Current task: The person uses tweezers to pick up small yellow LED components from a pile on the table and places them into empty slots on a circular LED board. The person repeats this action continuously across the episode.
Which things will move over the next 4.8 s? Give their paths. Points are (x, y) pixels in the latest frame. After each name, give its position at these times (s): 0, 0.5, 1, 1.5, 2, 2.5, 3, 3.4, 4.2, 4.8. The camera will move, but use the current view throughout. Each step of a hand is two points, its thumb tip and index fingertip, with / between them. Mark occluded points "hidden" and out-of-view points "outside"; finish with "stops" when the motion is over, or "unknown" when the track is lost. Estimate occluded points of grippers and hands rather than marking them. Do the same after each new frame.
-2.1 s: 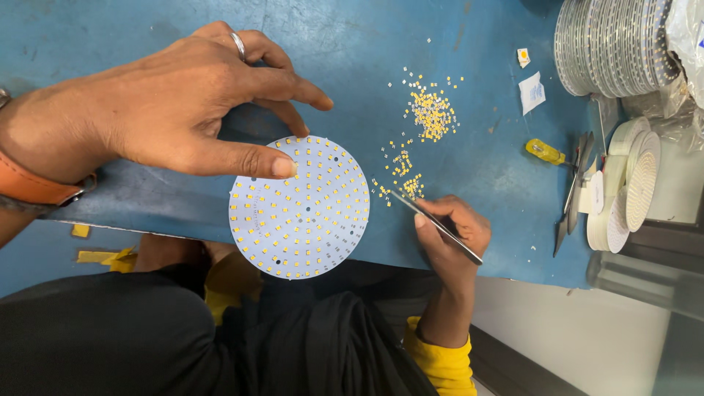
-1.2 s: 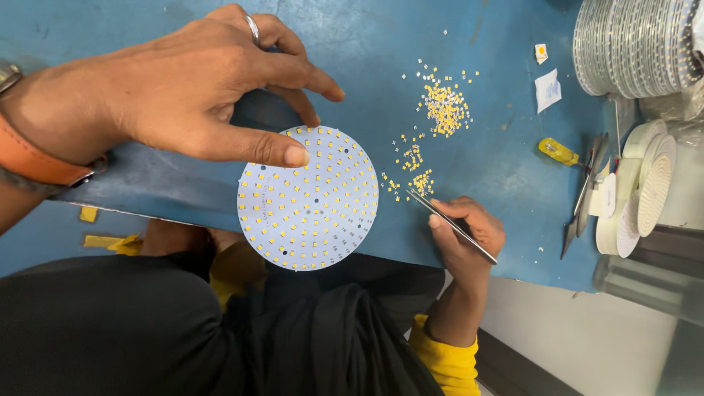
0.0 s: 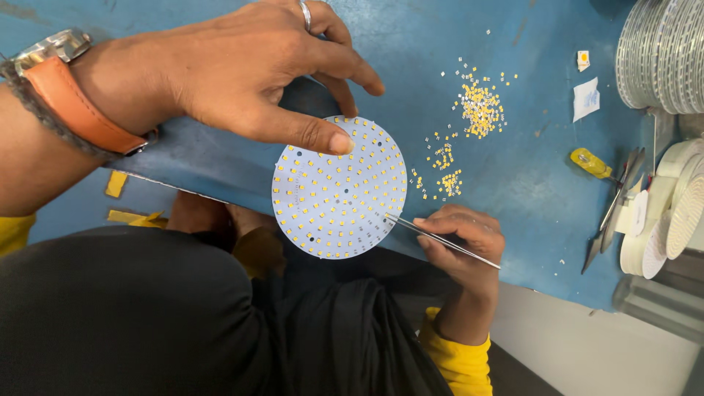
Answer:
metal tweezers: (443, 241) (472, 237) (460, 221) (460, 223) (445, 259) (441, 258) (463, 240) (461, 244) (464, 238) (475, 246)
small yellow LED chip: hidden hidden hidden (417, 184) (393, 225) (390, 222) hidden hidden hidden hidden
small yellow LED chip: hidden hidden hidden hidden hidden hidden (421, 200) (421, 200) (424, 197) (441, 198)
left hand: (342, 149)/(373, 85) (341, 151)/(376, 85) (341, 147)/(372, 87) (339, 148)/(371, 85) (337, 152)/(354, 84) (341, 151)/(365, 86) (342, 149)/(371, 84) (342, 150)/(370, 84) (339, 149)/(369, 85) (340, 151)/(366, 89)
right hand: (418, 236)/(424, 222) (443, 223)/(449, 211) (439, 210)/(450, 197) (440, 211)/(447, 199) (421, 246)/(434, 242) (416, 250)/(428, 241) (443, 229)/(452, 216) (439, 233)/(451, 219) (444, 227)/(455, 212) (460, 225)/(467, 222)

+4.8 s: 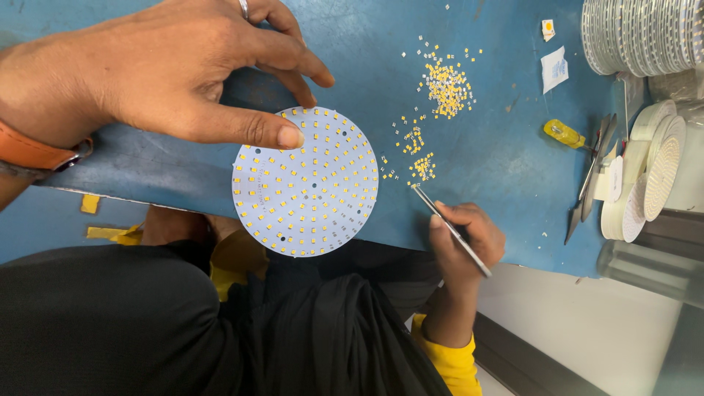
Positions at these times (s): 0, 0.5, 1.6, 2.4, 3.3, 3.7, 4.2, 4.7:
metal tweezers: (453, 231) (424, 257) (495, 220) (430, 233) (452, 238) (455, 238) (450, 239) (449, 231)
small yellow LED chip: (414, 186) (392, 209) (497, 212) (372, 208) hidden hidden hidden hidden
left hand: (295, 148)/(319, 78) (298, 143)/(323, 73) (304, 153)/(331, 89) (301, 145)/(317, 70) (298, 145)/(320, 72) (297, 148)/(320, 71) (296, 149)/(315, 73) (293, 146)/(312, 72)
right hand: (437, 212)/(444, 207) (408, 238)/(421, 238) (509, 225)/(493, 229) (406, 227)/(412, 215) (432, 223)/(440, 220) (436, 222)/(444, 218) (428, 225)/(435, 218) (428, 219)/(435, 210)

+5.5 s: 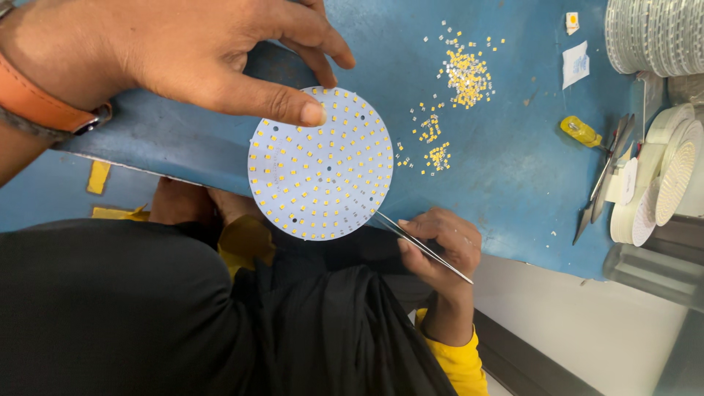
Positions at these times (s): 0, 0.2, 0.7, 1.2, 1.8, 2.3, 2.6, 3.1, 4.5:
metal tweezers: (425, 246) (475, 221) (458, 220) (464, 222) (455, 221) (464, 213) (465, 216) (469, 214) (459, 219)
small yellow LED chip: hidden hidden hidden hidden hidden hidden (426, 165) (429, 166) (417, 178)
left hand: (314, 126)/(335, 55) (320, 127)/(348, 58) (322, 122)/(353, 58) (319, 122)/(345, 57) (320, 122)/(343, 57) (313, 125)/(342, 65) (312, 124)/(340, 62) (315, 126)/(340, 61) (318, 123)/(346, 56)
right hand: (402, 236)/(411, 226) (457, 204)/(463, 196) (438, 208)/(449, 195) (445, 207)/(453, 197) (437, 209)/(446, 198) (448, 197)/(455, 188) (446, 199)/(455, 189) (452, 197)/(459, 187) (439, 207)/(447, 197)

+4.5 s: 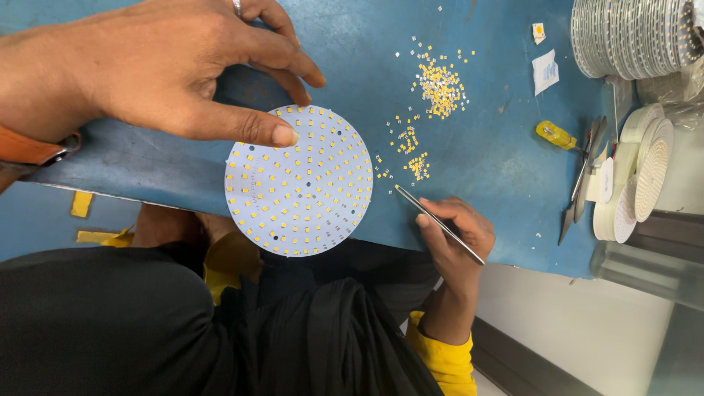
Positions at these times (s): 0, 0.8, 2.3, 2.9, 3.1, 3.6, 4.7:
metal tweezers: (440, 224) (400, 235) (423, 213) (428, 212) (429, 212) (439, 212) (391, 252)
small yellow LED chip: (396, 187) (343, 206) hidden hidden hidden hidden hidden
small yellow LED chip: hidden hidden hidden (379, 171) (379, 171) (388, 175) (336, 215)
left hand: (288, 145)/(311, 78) (278, 142)/(292, 75) (279, 138)/(306, 77) (279, 139)/(305, 76) (281, 139)/(305, 74) (279, 138)/(304, 78) (277, 138)/(295, 73)
right hand: (420, 214)/(427, 203) (374, 226)/(381, 216) (401, 204)/(409, 189) (407, 199)/(414, 187) (408, 199)/(415, 187) (419, 203)/(421, 191) (366, 237)/(383, 234)

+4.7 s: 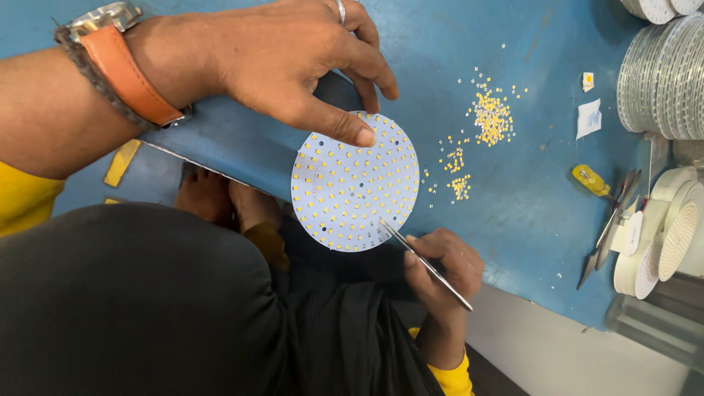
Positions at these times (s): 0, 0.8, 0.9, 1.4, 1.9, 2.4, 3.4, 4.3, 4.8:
metal tweezers: (427, 265) (458, 244) (457, 244) (448, 244) (449, 244) (453, 249) (462, 256) (481, 247) (451, 274)
small yellow LED chip: hidden hidden hidden hidden hidden hidden hidden (445, 198) (413, 231)
right hand: (405, 247)/(421, 247) (444, 224)/(451, 219) (442, 223)/(451, 218) (433, 229)/(444, 219) (432, 228)/(444, 216) (440, 229)/(448, 226) (451, 230)/(459, 226) (471, 234)/(469, 225) (440, 262)/(442, 257)

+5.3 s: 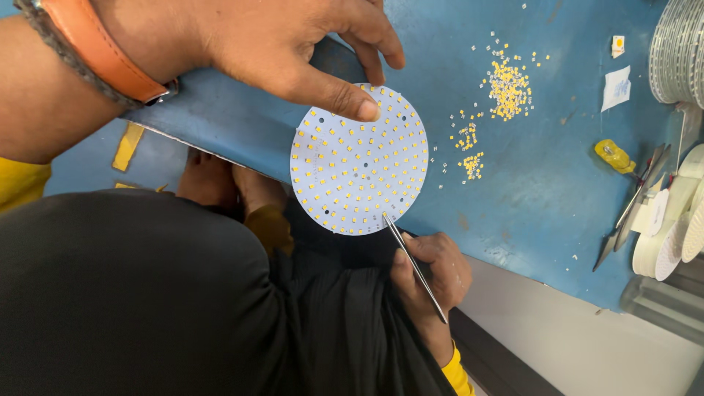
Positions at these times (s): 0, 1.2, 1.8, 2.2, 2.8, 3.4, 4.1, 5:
metal tweezers: (416, 268) (480, 229) (539, 239) (451, 264) (438, 257) (469, 241) (461, 244) (449, 267)
small yellow LED chip: hidden (464, 171) (544, 223) (406, 220) (397, 211) hidden hidden hidden
small yellow LED chip: hidden hidden hidden hidden hidden (448, 188) (431, 195) (408, 219)
left hand: (368, 116)/(390, 57) (375, 118)/(408, 66) (370, 116)/(403, 66) (378, 116)/(404, 59) (377, 118)/(405, 65) (370, 113)/(402, 63) (377, 120)/(406, 64) (367, 119)/(396, 57)
right hand: (397, 245)/(411, 243) (470, 207)/(477, 200) (552, 245)/(536, 245) (431, 247)/(440, 244) (415, 237)/(431, 238) (458, 218)/(474, 216) (443, 226)/(457, 216) (429, 247)/(443, 246)

